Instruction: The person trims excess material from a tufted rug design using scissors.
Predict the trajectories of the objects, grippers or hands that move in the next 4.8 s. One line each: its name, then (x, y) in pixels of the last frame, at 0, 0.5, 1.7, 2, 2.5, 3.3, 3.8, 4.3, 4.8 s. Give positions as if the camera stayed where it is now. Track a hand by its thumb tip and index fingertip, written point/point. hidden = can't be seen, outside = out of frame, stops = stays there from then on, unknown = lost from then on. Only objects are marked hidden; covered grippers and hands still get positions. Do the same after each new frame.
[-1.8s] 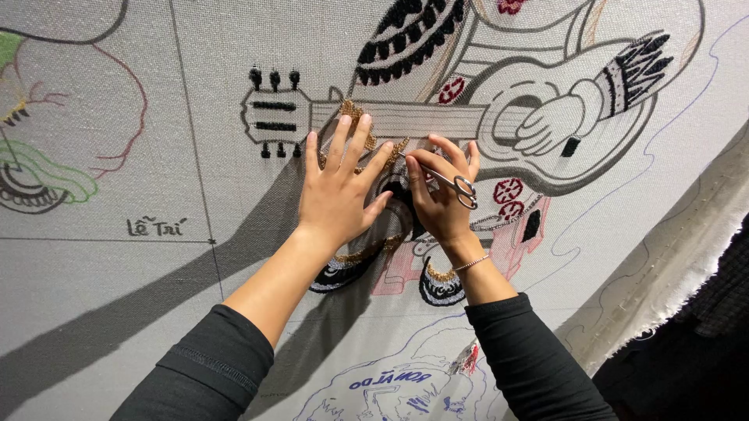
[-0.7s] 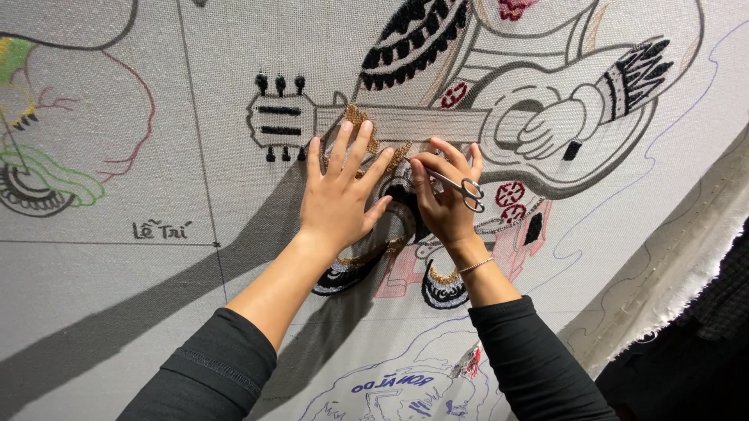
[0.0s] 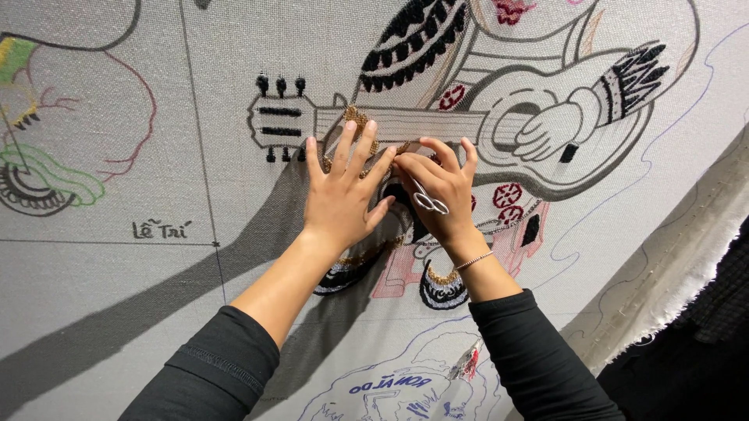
small silver scissors: (423, 193) (450, 192) (457, 189) (449, 187) (451, 188) (460, 193) (454, 189) stops
right hand: (398, 170)/(398, 158) (412, 167)/(411, 165) stops

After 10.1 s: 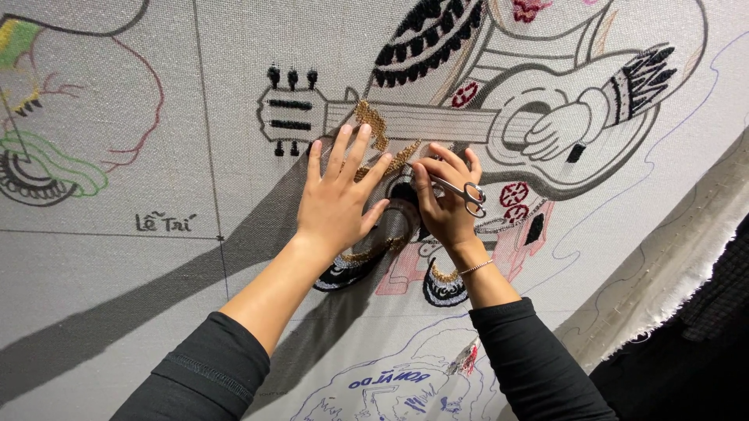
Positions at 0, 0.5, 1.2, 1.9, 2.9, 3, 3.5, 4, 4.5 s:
small silver scissors: (458, 191) (454, 188) (453, 183) (475, 189) (463, 195) (462, 194) (446, 190) (452, 189) (500, 211)
left hand: (387, 202)/(389, 153) (387, 203)/(389, 154) (389, 205)/(388, 156) (380, 197)/(378, 149) (391, 209)/(393, 159) (391, 209)/(393, 158) (391, 209)/(397, 157) (395, 206)/(397, 157) (394, 214)/(401, 164)
right hand: (416, 168)/(415, 167) (412, 166)/(411, 164) (412, 159)/(413, 158) (432, 165)/(427, 164) (420, 166)/(419, 164) (419, 166)/(418, 162) (408, 165)/(410, 160) (410, 162)/(413, 158) (462, 182)/(458, 172)

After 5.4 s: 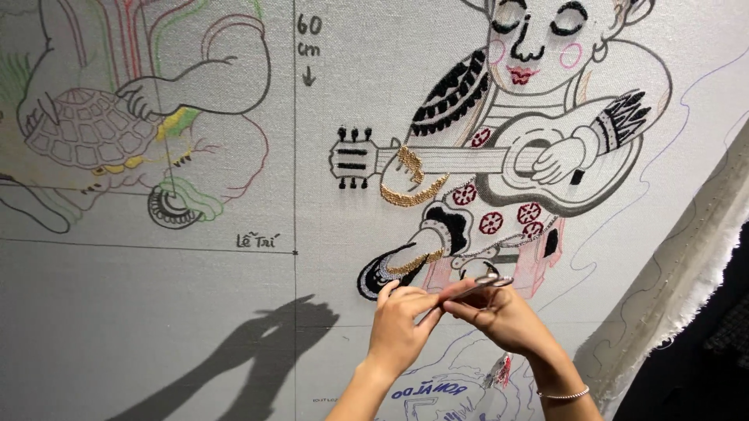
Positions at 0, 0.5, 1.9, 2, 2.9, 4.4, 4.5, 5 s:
small silver scissors: (477, 288) (448, 268) (412, 220) stops
left hand: (442, 310)/(441, 299) (417, 295)/(419, 287) (378, 202)/(350, 163) (378, 201)/(350, 163) (378, 200)/(356, 163) (383, 229)/(379, 197) stops
right hand: (449, 308)/(444, 302) (425, 285)/(419, 284) (387, 210)/(389, 200) stops

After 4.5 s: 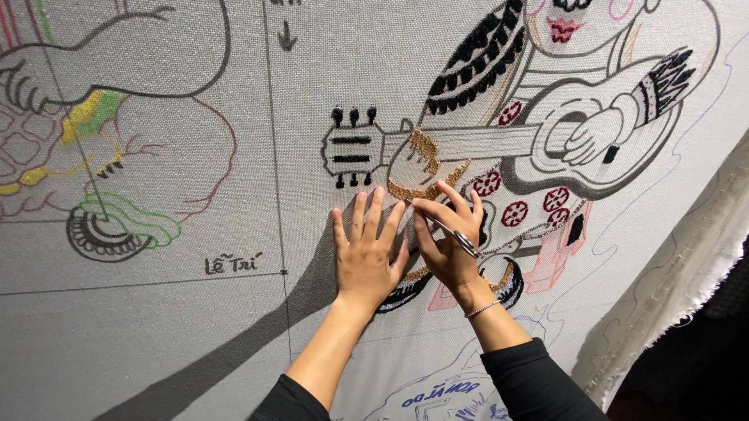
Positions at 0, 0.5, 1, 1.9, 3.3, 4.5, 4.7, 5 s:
small silver scissors: (453, 234) (452, 235) (456, 233) (485, 218) (502, 218) (500, 203) (499, 198) (504, 198)
left hand: (405, 243)/(400, 203) (408, 248)/(402, 206) (404, 243)/(392, 200) (418, 240)/(395, 194) (426, 251)/(415, 202) (435, 229)/(445, 180) stops
right hand: (418, 216)/(416, 203) (417, 217)/(414, 203) (417, 215)/(416, 203) (445, 201)/(443, 191) (465, 200)/(465, 189) (463, 186)/(463, 176) stops

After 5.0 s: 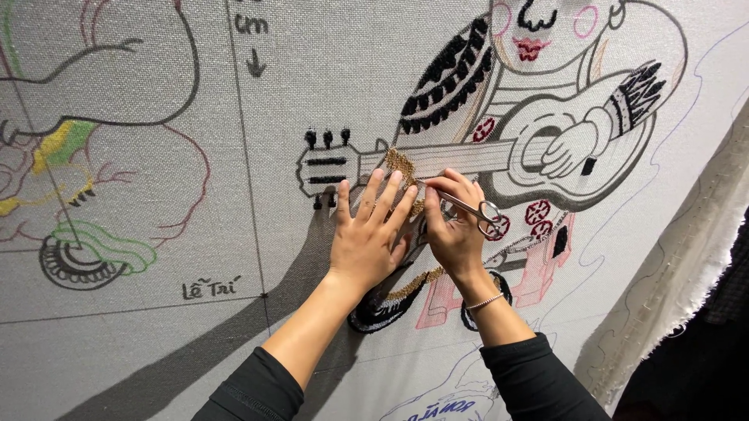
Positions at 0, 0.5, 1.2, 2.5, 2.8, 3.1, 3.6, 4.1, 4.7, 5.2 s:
small silver scissors: (467, 207) (480, 212) (461, 192) (462, 188) (470, 188) (464, 187) (471, 190) (470, 189) (465, 195) (456, 192)
left hand: (407, 235)/(413, 187) (403, 229)/(391, 180) (409, 225)/(407, 174) (410, 215)/(406, 165) (411, 215)/(406, 165) (409, 215)/(404, 165) (412, 215)/(404, 161) (405, 215)/(386, 157) (397, 215)/(373, 156) (394, 216)/(372, 156)
right hand: (429, 193)/(428, 186) (441, 194)/(439, 185) (420, 179)/(419, 172) (420, 172)/(419, 165) (427, 174)/(424, 166) (423, 172)/(421, 165) (427, 174)/(423, 167) (428, 175)/(425, 168) (424, 178)/(422, 170) (414, 177)/(413, 168)

